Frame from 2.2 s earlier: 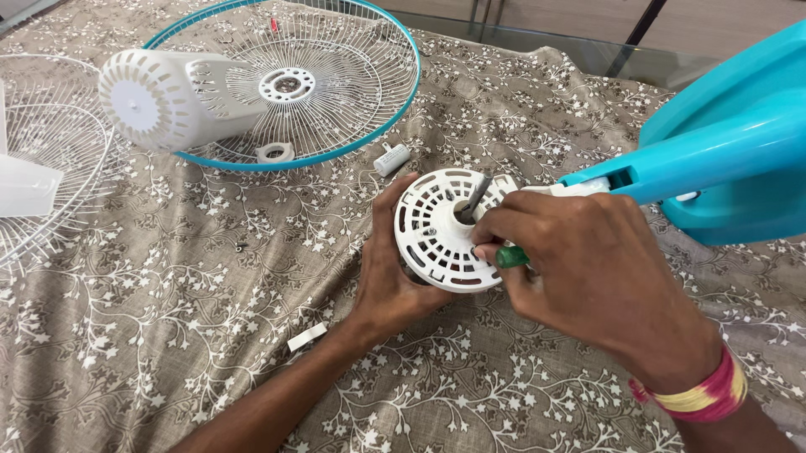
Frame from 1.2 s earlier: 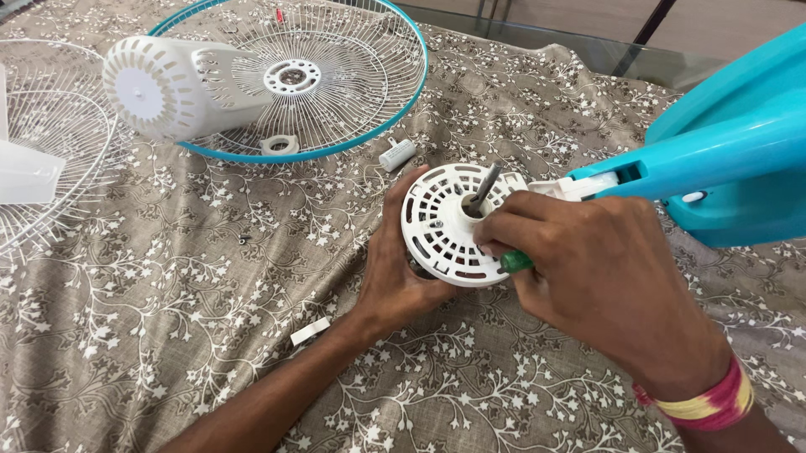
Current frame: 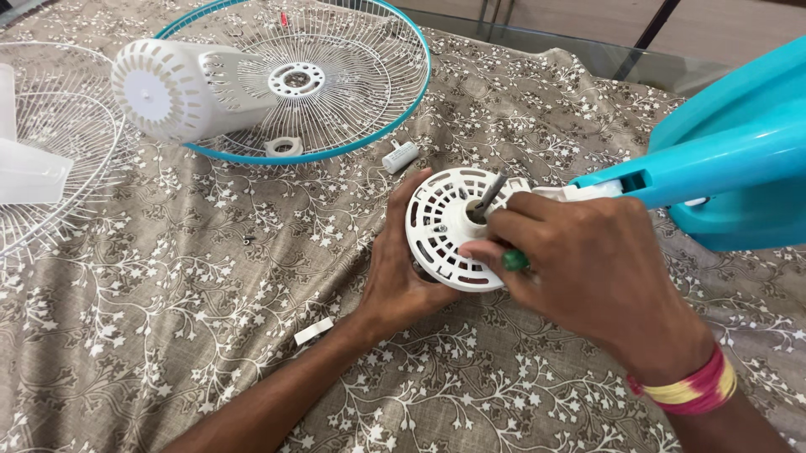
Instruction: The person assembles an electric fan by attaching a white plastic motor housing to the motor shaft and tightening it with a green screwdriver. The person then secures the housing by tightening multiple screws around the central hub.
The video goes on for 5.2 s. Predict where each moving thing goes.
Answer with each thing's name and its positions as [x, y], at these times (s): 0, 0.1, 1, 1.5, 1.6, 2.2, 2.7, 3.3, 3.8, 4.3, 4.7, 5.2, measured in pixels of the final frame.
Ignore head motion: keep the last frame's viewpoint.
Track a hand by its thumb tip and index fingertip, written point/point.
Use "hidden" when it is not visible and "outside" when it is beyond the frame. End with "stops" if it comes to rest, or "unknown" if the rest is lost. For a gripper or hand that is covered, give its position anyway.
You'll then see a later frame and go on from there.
green screwdriver: [514, 259] [538, 241] [547, 179] [541, 182] [540, 183] [536, 183] [533, 185] [530, 192] [523, 192] [523, 191] [531, 191] [524, 198]
teal fan stand: [737, 156] [737, 156] [758, 148] stops
left hand: [481, 282]/[426, 168] [476, 279]/[426, 169] [481, 266]/[436, 187] [473, 264]/[446, 204] [473, 265]/[447, 205] [478, 267]/[437, 192] [474, 268]/[442, 199] [471, 270]/[435, 194] [474, 270]/[434, 197] [466, 266]/[438, 198] stops
right hand: [468, 252]/[494, 234] [473, 236]/[508, 233] [574, 158]/[574, 126] [561, 160]/[563, 123] [558, 159]/[560, 123] [552, 156]/[561, 123] [544, 169]/[558, 121] [540, 172]/[536, 115] [539, 178]/[541, 131] [531, 181]/[532, 115] [505, 197]/[530, 133] [509, 186]/[531, 137]

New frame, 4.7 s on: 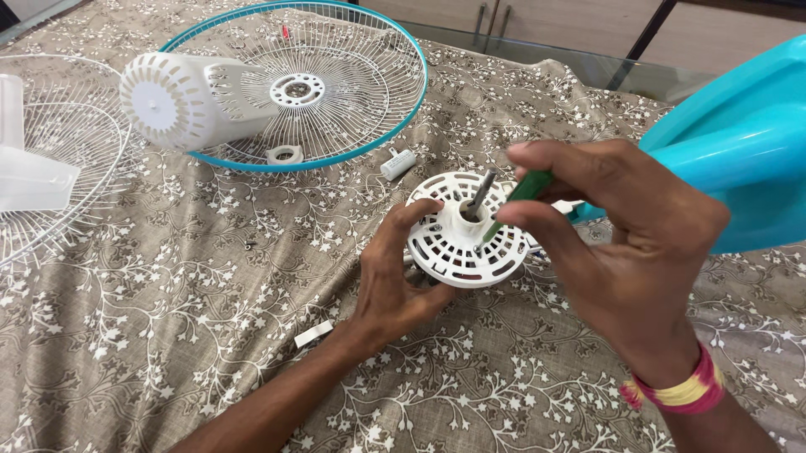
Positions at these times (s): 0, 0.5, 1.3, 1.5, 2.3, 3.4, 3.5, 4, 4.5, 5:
green screwdriver: [521, 195] [516, 202] [521, 210] [527, 198] [511, 202] [516, 211] [511, 211] [517, 217] [514, 209] [511, 210]
right hand: [497, 201]/[520, 141] [500, 191]/[521, 144] [514, 195]/[526, 135] [509, 200]/[529, 140] [529, 184]/[512, 138] [526, 187]/[528, 137] [524, 185]/[531, 145] [520, 188]/[545, 148] [525, 201]/[507, 117] [512, 213]/[487, 179]

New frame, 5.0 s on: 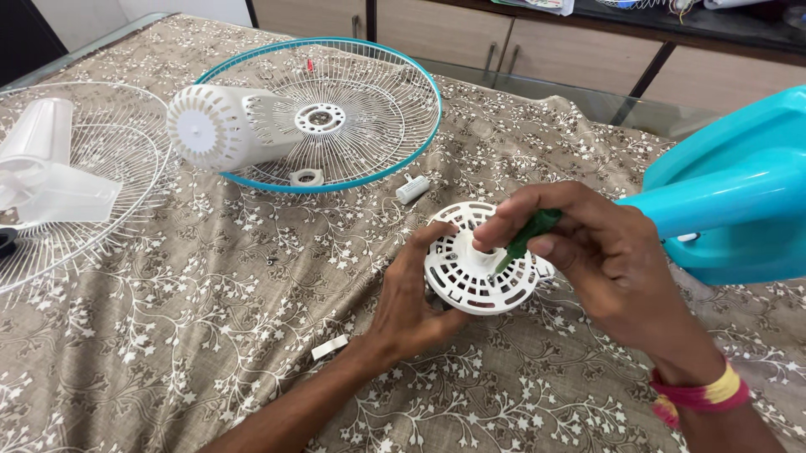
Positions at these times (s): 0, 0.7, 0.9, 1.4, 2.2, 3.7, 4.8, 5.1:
green screwdriver: [525, 237] [531, 225] [530, 228] [530, 225] [523, 232] [542, 207] [532, 221] [538, 222]
left hand: [468, 298]/[450, 231] [471, 299]/[451, 233] [478, 297]/[456, 230] [486, 301]/[468, 234] [476, 299]/[472, 222] [475, 298]/[475, 222] [463, 295]/[473, 225] [469, 297]/[473, 225]
right hand: [526, 239]/[503, 208] [513, 240]/[524, 176] [518, 234]/[517, 187] [535, 221]/[527, 172] [528, 239]/[516, 221] [535, 216]/[535, 149] [515, 228]/[524, 186] [514, 217]/[534, 178]

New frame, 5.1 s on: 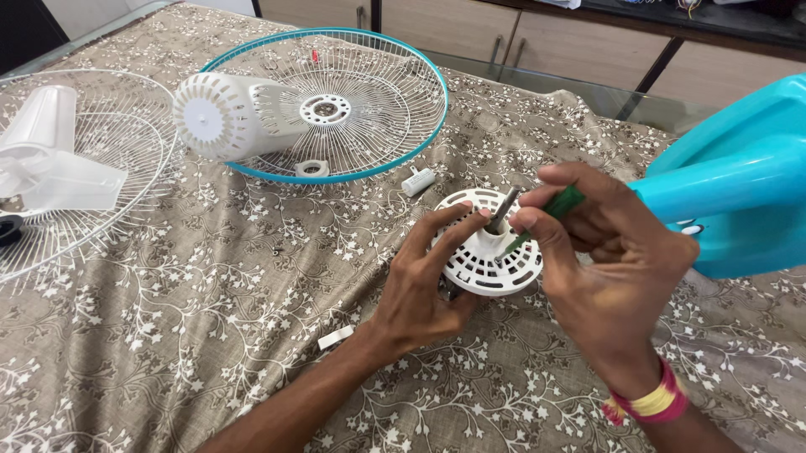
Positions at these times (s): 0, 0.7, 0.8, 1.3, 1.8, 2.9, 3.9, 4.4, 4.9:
green screwdriver: [550, 211] [319, 237] [283, 241] [250, 251] hidden [563, 227] [549, 234] [558, 234] [548, 235]
round white slotted motor housing: [489, 243] [485, 236] [483, 238] [480, 241] [486, 244] [491, 256] stops
teal fan stand: [737, 180] [737, 180] [737, 180] [737, 180] [737, 180] [761, 189] [754, 192] stops
small metal screw: [276, 249] [276, 249] [276, 249] hidden hidden [525, 243] stops
left hand: [476, 288]/[483, 216] [479, 289]/[471, 221] [479, 297]/[472, 216] [481, 292]/[471, 213] [483, 295]/[453, 234] [487, 298]/[447, 214] [485, 302]/[450, 207] stops
right hand: [526, 206]/[548, 167] [309, 257]/[309, 236] [297, 248]/[278, 237] [264, 234]/[272, 240] [280, 243]/[271, 238] [540, 244]/[526, 226] [528, 257]/[527, 239] [535, 259]/[533, 237] [530, 256]/[534, 231]

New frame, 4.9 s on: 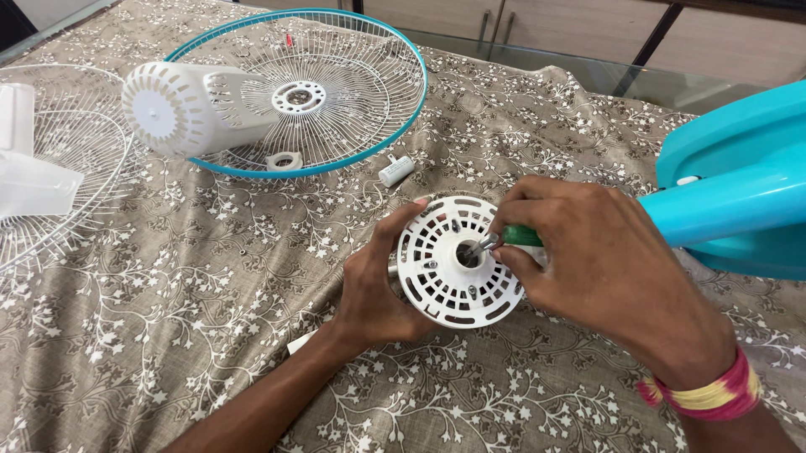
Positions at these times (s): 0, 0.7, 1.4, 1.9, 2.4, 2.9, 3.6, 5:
green screwdriver: [521, 237] [550, 184] [559, 168] [545, 173] [537, 175] [529, 175] [534, 172] [530, 177]
round white slotted motor housing: [461, 260] [462, 258] [460, 244] stops
teal fan stand: [742, 191] [744, 188] [765, 173] stops
small metal screw: [494, 253] [496, 241] [496, 241] [496, 241] [495, 237] stops
left hand: [460, 305]/[418, 206] [462, 303]/[420, 209] [456, 289]/[429, 208] stops
right hand: [502, 260]/[506, 232] [525, 196]/[510, 184] [588, 137]/[565, 121] [569, 148]/[550, 128] [552, 154]/[543, 135] [523, 171]/[525, 115] [517, 172]/[539, 103] [528, 168]/[542, 114]

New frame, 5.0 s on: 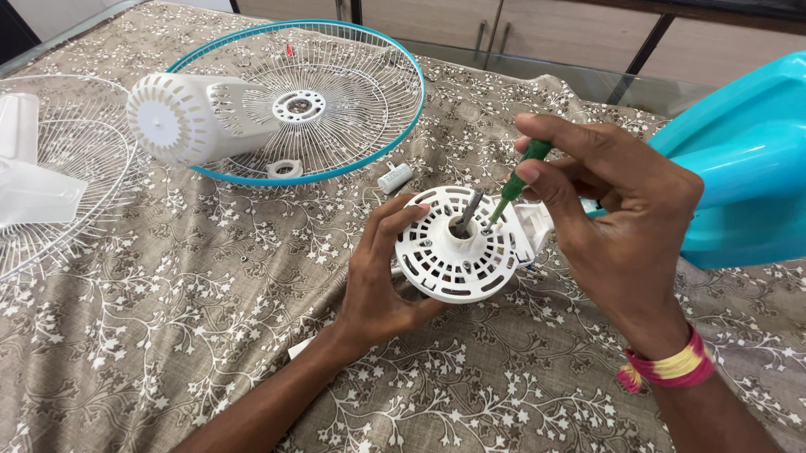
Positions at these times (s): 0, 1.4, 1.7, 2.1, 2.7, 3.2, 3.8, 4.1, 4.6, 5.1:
right hand: [520, 167]/[532, 115] [522, 158]/[535, 105] [545, 150]/[544, 105] [534, 159]/[546, 112] [546, 147]/[545, 111] [534, 160]/[555, 132] [539, 159]/[573, 142] [532, 160]/[542, 116] [521, 174]/[553, 112] [525, 170]/[531, 136]

